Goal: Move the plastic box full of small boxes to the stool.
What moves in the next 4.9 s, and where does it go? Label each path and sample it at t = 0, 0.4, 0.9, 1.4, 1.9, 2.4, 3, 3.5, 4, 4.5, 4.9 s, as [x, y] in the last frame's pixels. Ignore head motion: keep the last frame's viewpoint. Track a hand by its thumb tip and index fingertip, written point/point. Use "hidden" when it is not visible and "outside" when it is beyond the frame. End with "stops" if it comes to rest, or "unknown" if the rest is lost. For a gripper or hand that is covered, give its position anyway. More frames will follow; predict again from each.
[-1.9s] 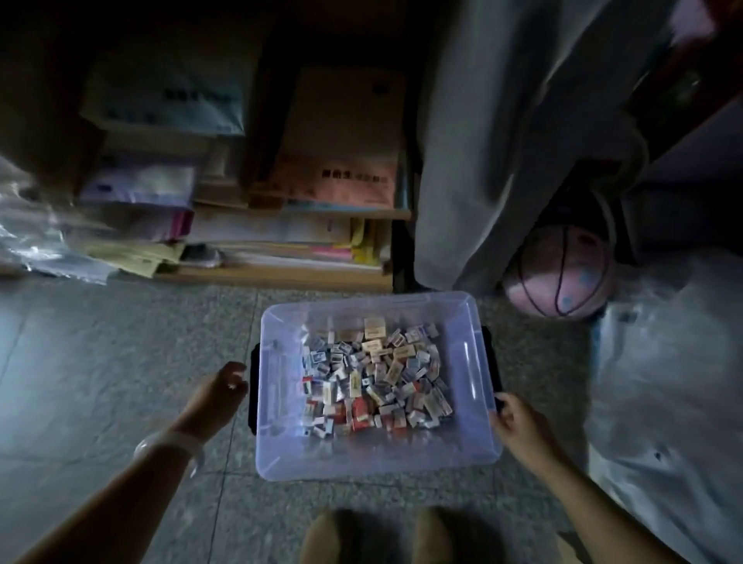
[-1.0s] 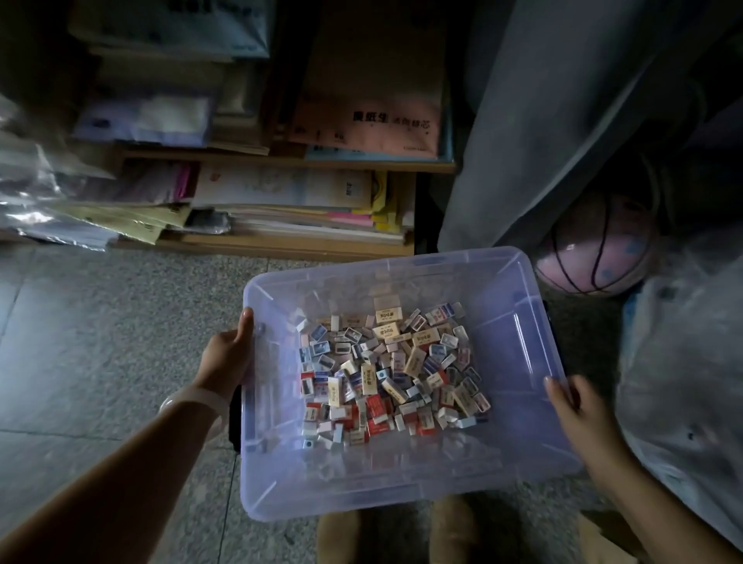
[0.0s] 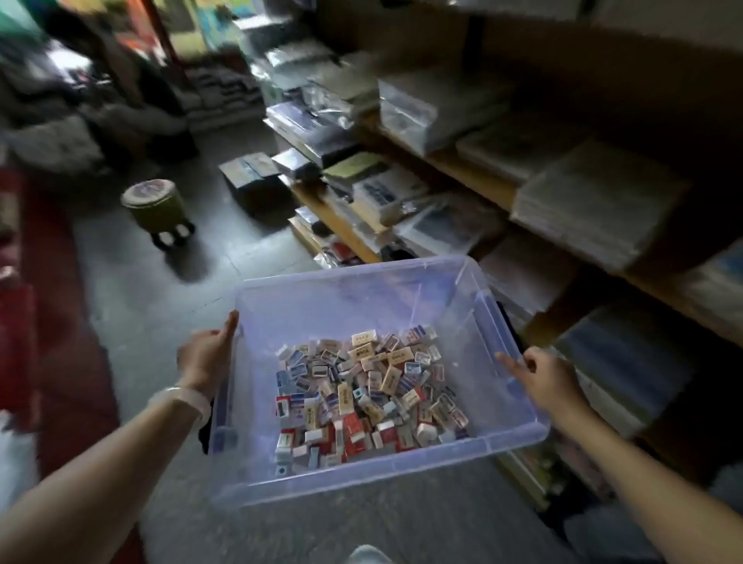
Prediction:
translucent purple plastic bin: [371, 378] [230, 288] [205, 204] [175, 132] [170, 94] [179, 71] [208, 74] [229, 113] [251, 154] [246, 146] [244, 143]
left hand: [232, 313]/[233, 352] [103, 257]/[108, 294] [105, 185]/[105, 207] [90, 117]/[92, 132] [108, 72]/[108, 84] [132, 49]/[128, 57] [195, 49]/[185, 51] [229, 95]/[219, 93] [247, 127]/[240, 131] [247, 127]/[242, 130] [237, 126]/[236, 129]
right hand: [495, 355]/[519, 381] [330, 250]/[348, 261] [275, 174]/[293, 185] [230, 104]/[246, 111] [221, 81]/[230, 85] [228, 62]/[228, 71] [240, 78]/[234, 85] [247, 112]/[240, 117] unknown

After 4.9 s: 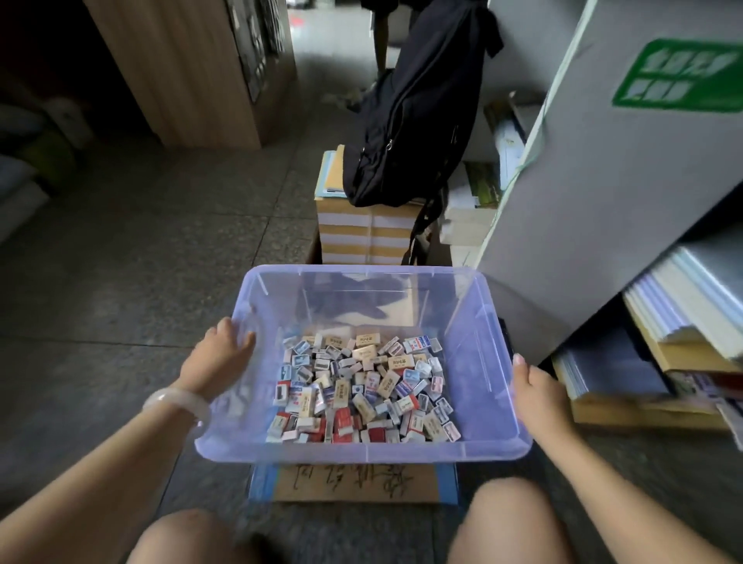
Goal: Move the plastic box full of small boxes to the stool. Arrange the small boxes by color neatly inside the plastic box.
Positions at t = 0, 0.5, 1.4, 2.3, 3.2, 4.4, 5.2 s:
translucent purple plastic bin: [366, 366] [363, 375] [358, 397] stops
left hand: [250, 327]/[235, 337] [220, 383]/[213, 385] [328, 367]/[327, 355] [350, 364]/[351, 368] [341, 363]/[344, 367] [337, 367]/[331, 379] [345, 364]/[352, 363]
right hand: [519, 355]/[514, 386] [513, 397]/[511, 387] [395, 368]/[392, 355] [365, 363]/[364, 365] [387, 374]/[373, 372] [331, 404]/[330, 395] [409, 355]/[400, 346]

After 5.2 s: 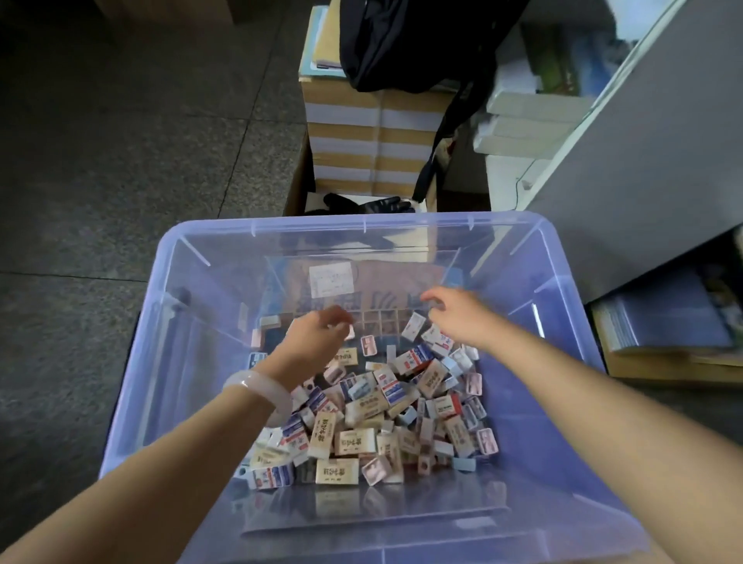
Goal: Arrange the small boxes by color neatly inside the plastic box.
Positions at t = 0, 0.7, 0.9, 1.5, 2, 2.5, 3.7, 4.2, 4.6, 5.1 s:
left hand: [344, 320]/[354, 317] [397, 320]/[396, 310] [388, 321]/[388, 335] [389, 426]/[390, 429] [290, 347]/[296, 322] [304, 332]/[300, 318] [320, 459]/[326, 443] [286, 387]/[290, 382] [306, 372]/[306, 358] [318, 370]/[325, 361]
right hand: [430, 308]/[418, 293] [420, 328]/[405, 321] [411, 334]/[408, 348] [401, 419]/[400, 433] [389, 320]/[371, 314] [324, 313]/[319, 325] [362, 440]/[358, 444] [384, 381]/[377, 381] [333, 380]/[324, 338] [345, 390]/[337, 367]

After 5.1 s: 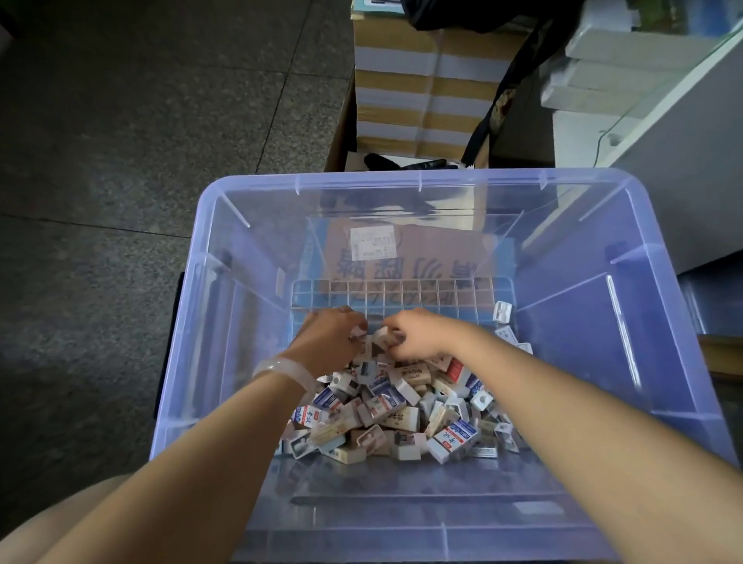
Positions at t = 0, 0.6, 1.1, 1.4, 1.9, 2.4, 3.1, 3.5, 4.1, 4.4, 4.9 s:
blue and white boxed eraser: hidden hidden [442, 316] [461, 306] [447, 307] [406, 288] [315, 295] [315, 295] [298, 296] stops
beige boxed eraser: hidden [443, 321] [446, 294] [474, 290] [466, 292] [433, 278] [367, 286] [338, 298] [315, 295] [316, 289] [316, 289]
beige boxed eraser: hidden hidden hidden [408, 330] [402, 331] [395, 331] [330, 335] [321, 337] [323, 334] [324, 332] [325, 302]
beige boxed eraser: hidden [404, 338] [404, 338] [404, 338] [403, 339] [403, 339] [358, 345] [348, 345] [352, 341] [352, 340] [354, 308]
left hand: [359, 333]/[366, 325] [383, 344]/[375, 349] [384, 340]/[381, 326] [402, 332]/[398, 331] [401, 334]/[394, 324] [393, 329]/[383, 319] [347, 349]/[330, 337] [338, 348]/[320, 339] [345, 344]/[324, 336] [344, 343]/[325, 334] [346, 310]/[332, 303]
right hand: [385, 354]/[377, 331] [432, 337]/[436, 336] [427, 303]/[433, 298] [453, 290]/[455, 296] [451, 304]/[450, 296] [417, 284]/[417, 281] [357, 289]/[362, 278] [350, 296]/[353, 276] [316, 311]/[317, 288] [316, 333]/[309, 296] [351, 300]/[337, 291]

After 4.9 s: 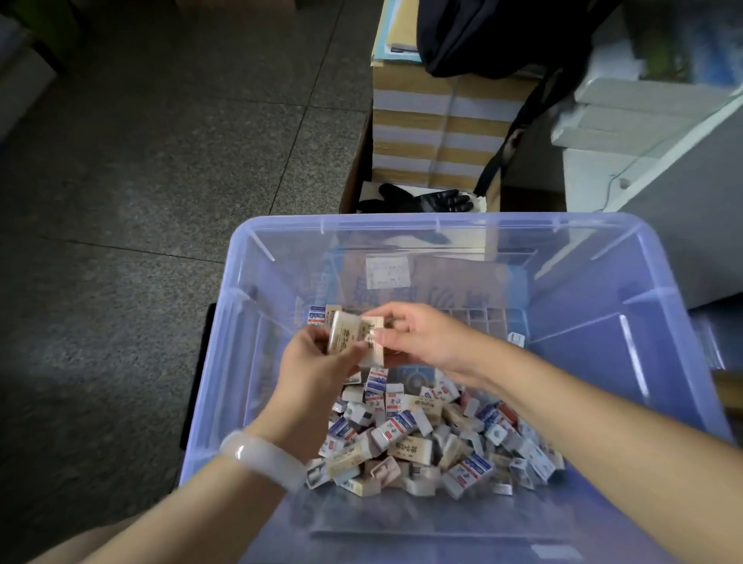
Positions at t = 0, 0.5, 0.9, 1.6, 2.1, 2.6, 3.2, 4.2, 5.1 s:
beige boxed eraser: [344, 334] [354, 318] [354, 318] [347, 319] stops
beige boxed eraser: [371, 341] [385, 326] [379, 327] [364, 320] stops
blue and white boxed eraser: hidden hidden hidden hidden [440, 342] [424, 390] [414, 401] hidden [381, 318]
blue and white boxed eraser: hidden hidden hidden hidden hidden hidden [402, 405] hidden [396, 325]
blue and white boxed eraser: hidden hidden hidden hidden hidden hidden hidden [362, 351] [345, 335]
blue and white boxed eraser: hidden hidden hidden hidden hidden hidden hidden [366, 368] [356, 351]
left hand: [364, 342]/[350, 335] [353, 317]/[339, 310] [348, 334]/[355, 319] [344, 342]/[351, 349] [389, 395]/[415, 370] [399, 397]/[401, 387] [383, 370]/[381, 366] [362, 351]/[359, 340] [348, 333]/[340, 326]
right hand: [369, 333]/[355, 324] [389, 318]/[386, 310] [393, 338]/[382, 311] [379, 380]/[367, 367] [432, 356]/[452, 349] [414, 401]/[415, 409] [408, 415]/[406, 412] [396, 410]/[398, 401] [386, 332]/[388, 326]

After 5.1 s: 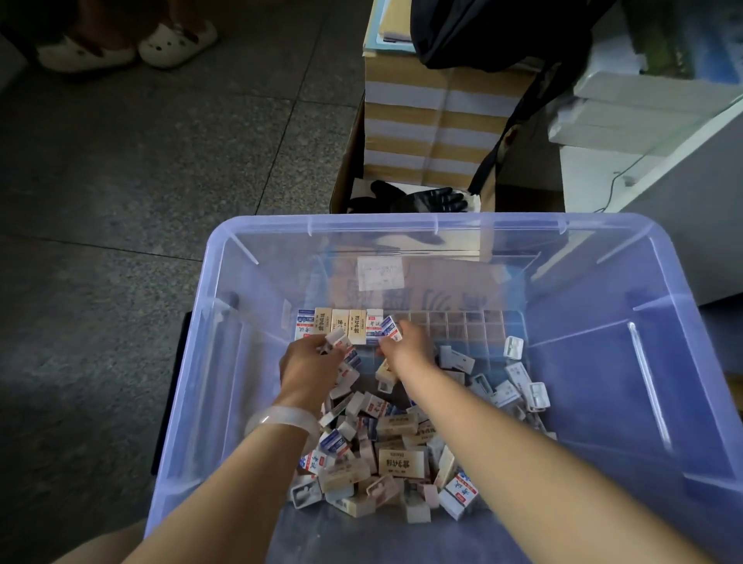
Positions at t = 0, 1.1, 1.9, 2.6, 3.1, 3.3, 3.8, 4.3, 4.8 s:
blue and white boxed eraser: [338, 341] [348, 338] [370, 354] [367, 352] [408, 324] [444, 325] [431, 326] [431, 318] [431, 318]
blue and white boxed eraser: [349, 357] [359, 356] [382, 372] [378, 370] [402, 350] [404, 346] [418, 338] [443, 327] [444, 318]
blue and white boxed eraser: [345, 374] [352, 372] [369, 385] [365, 383] [397, 355] [394, 357] [406, 342] [421, 344] [452, 333]
left hand: [341, 338]/[332, 331] [350, 334]/[343, 324] [377, 352]/[367, 349] [372, 351]/[365, 348] [413, 322]/[403, 337] [400, 327]/[397, 332] [406, 322]/[394, 329] [419, 334]/[411, 338] [437, 338]/[442, 331]
right hand: [381, 337]/[382, 330] [381, 337]/[387, 330] [442, 315]/[434, 323] [403, 332]/[422, 316] [416, 339]/[414, 328] [449, 332]/[448, 325] [441, 320]/[437, 327] [458, 339]/[451, 328] [460, 329]/[461, 317]

